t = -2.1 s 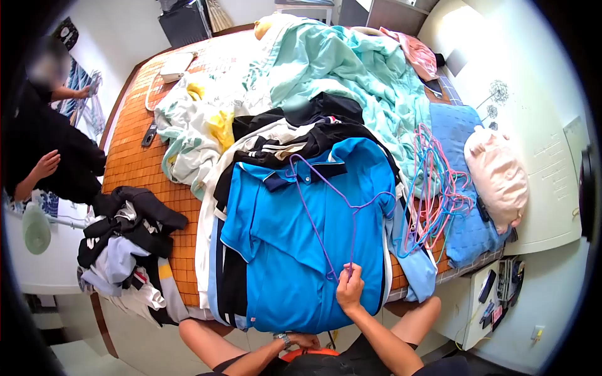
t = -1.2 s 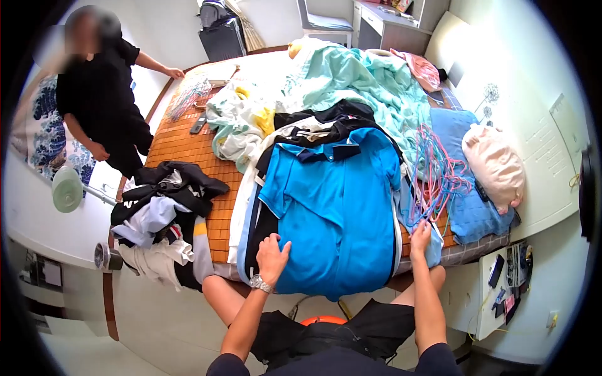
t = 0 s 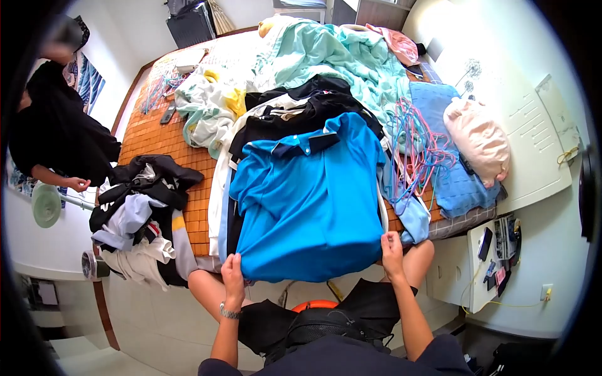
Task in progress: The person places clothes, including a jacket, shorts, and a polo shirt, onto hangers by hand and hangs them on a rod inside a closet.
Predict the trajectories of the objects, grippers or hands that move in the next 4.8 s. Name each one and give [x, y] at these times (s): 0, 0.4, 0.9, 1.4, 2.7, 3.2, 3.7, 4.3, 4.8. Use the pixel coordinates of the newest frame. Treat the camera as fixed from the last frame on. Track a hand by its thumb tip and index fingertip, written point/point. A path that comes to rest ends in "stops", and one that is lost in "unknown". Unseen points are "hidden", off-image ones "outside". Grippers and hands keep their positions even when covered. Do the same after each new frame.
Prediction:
blue polo shirt: [310, 205] [308, 213] [311, 204] [332, 183] [356, 236] [327, 278] [351, 319] [328, 330] [311, 196]
left hand: [237, 254]/[238, 269] [250, 238]/[244, 223] [267, 155]/[262, 157] [294, 198]/[290, 204] [245, 219]/[252, 216] [135, 258]/[131, 262] [38, 253]/[52, 268] [78, 294]/[80, 293] [154, 123]/[149, 130]
right hand: [381, 235]/[382, 238] [367, 222]/[369, 212] [331, 142]/[328, 136] [307, 195]/[308, 189] [443, 228]/[432, 201] [470, 217]/[476, 206] [530, 216]/[516, 211] [512, 257]/[504, 236] [440, 111]/[441, 123]

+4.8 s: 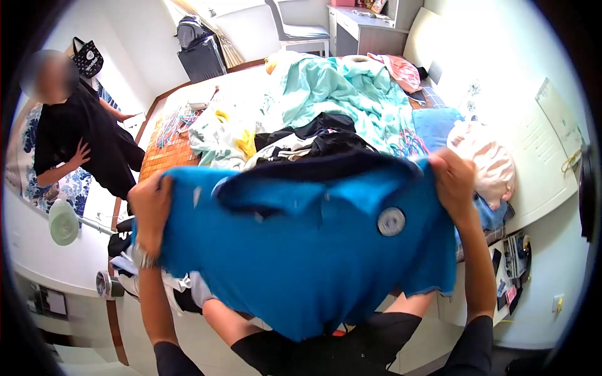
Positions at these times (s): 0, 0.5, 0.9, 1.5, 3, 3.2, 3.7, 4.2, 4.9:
blue polo shirt: [306, 244] [304, 224] [303, 236] [313, 244] [310, 236] [311, 234] [309, 235] stops
left hand: [170, 174]/[166, 178] [259, 218]/[252, 203] [245, 285]/[237, 282] [263, 296]/[264, 297] [288, 314]/[289, 307] [282, 305]/[285, 298] [269, 311]/[270, 307] [338, 304]/[335, 288] [258, 306]/[261, 300]
right hand: [425, 156]/[430, 165] [361, 192]/[365, 185] [357, 291]/[370, 290] [388, 283]/[393, 279] [359, 300]/[360, 295] [364, 292]/[365, 287] [367, 279]/[367, 280] [338, 311]/[344, 293] [370, 301]/[364, 296]

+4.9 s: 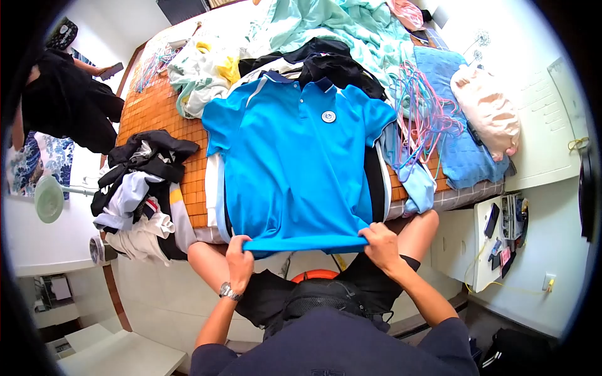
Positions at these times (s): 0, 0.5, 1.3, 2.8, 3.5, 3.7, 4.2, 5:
purple hanger: hidden hidden hidden [419, 133] [381, 113] [362, 109] [342, 112] [313, 104]
left hand: [245, 246]/[248, 239] [222, 267]/[223, 259] [249, 266]/[258, 261] [400, 135]/[389, 132] [364, 108]/[360, 113] [300, 97]/[294, 100] [266, 94]/[261, 100] [270, 109]/[264, 100]
right hand: [367, 240]/[361, 234] [371, 233]/[376, 218] [373, 250]/[369, 245] [415, 171]/[417, 166] [412, 164]/[413, 154] [389, 149]/[387, 141] [387, 143]/[383, 135] [362, 120]/[353, 112]

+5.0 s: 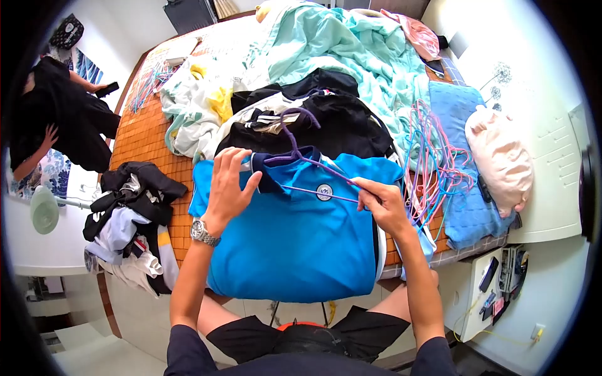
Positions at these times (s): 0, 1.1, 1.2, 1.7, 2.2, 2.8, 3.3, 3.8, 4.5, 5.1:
blue polo shirt: [293, 230] [294, 246] [294, 247] [292, 244] [293, 239] [291, 237] [288, 235] [290, 240] [290, 243] [282, 249]
purple hanger: [306, 169] [287, 246] [286, 247] [252, 209] [245, 195] [233, 192] [231, 191] [231, 215] [201, 254] [218, 273]
left hand: [256, 173]/[249, 161] [264, 250]/[246, 232] [260, 249]/[243, 233] [231, 220]/[218, 215] [210, 208]/[204, 206] [194, 204]/[190, 205] [184, 206]/[185, 210] [184, 224]/[182, 223] [159, 254]/[169, 247] [167, 271]/[169, 265]
right hand: [361, 193]/[352, 181] [300, 189]/[309, 177] [309, 188]/[312, 183] [316, 182]/[316, 186] [327, 170]/[326, 178] [330, 169]/[323, 168] [338, 165]/[327, 165] [336, 202]/[328, 188] [312, 269]/[301, 260] [329, 247]/[325, 234]

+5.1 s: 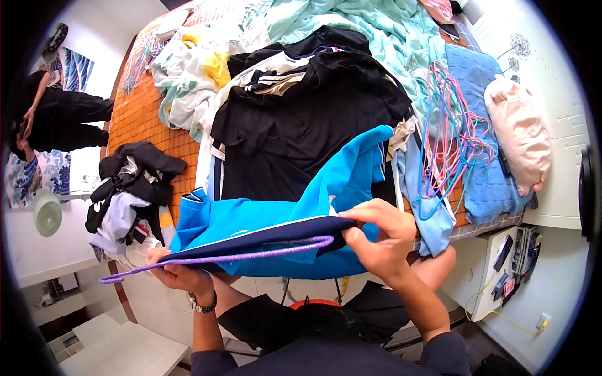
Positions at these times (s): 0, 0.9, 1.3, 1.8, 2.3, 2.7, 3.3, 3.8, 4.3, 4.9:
blue polo shirt: [292, 224] [281, 292] [286, 309] [282, 337] [308, 344] [303, 340] outside [293, 304] hidden hidden
purple hanger: [221, 258] [236, 262] [240, 283] [284, 317] [331, 311] [372, 310] outside [366, 253] hidden hidden
left hand: [163, 263]/[167, 253] [195, 279]/[185, 272] [201, 294]/[185, 288] [273, 321]/[248, 307] [315, 341]/[291, 328] [266, 321]/[250, 315] [232, 371]/[206, 358] [222, 285]/[190, 269] unknown
right hand: [348, 227]/[343, 211] [368, 246]/[377, 234] [422, 245]/[414, 224] [319, 347]/[310, 317] [338, 322]/[337, 316] [378, 313]/[393, 310] [381, 359]/[400, 351] [429, 257]/[435, 237] unknown

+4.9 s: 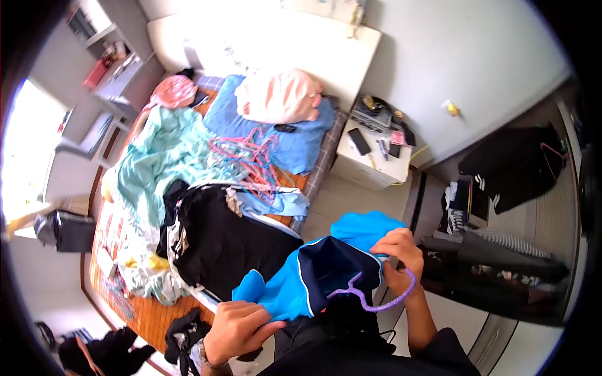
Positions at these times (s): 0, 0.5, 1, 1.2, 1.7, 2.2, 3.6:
blue polo shirt: [315, 273] [446, 202] [486, 185] [495, 183] [513, 178] [525, 173] [539, 191]
purple hanger: [362, 294] [458, 229] [492, 210] [501, 209] [524, 197] [545, 181] [567, 186]
left hand: [284, 325]/[261, 326] [421, 231]/[406, 230] [474, 196]/[467, 190] [485, 193]/[478, 187] [499, 175]/[496, 170] [517, 165]/[513, 158] [544, 157]/[541, 155]
right hand: [378, 266]/[374, 254] [477, 207]/[483, 203] [504, 204]/[499, 206] [512, 205]/[505, 206] [530, 202]/[525, 199] [545, 191]/[540, 188] [562, 187]/[557, 185]

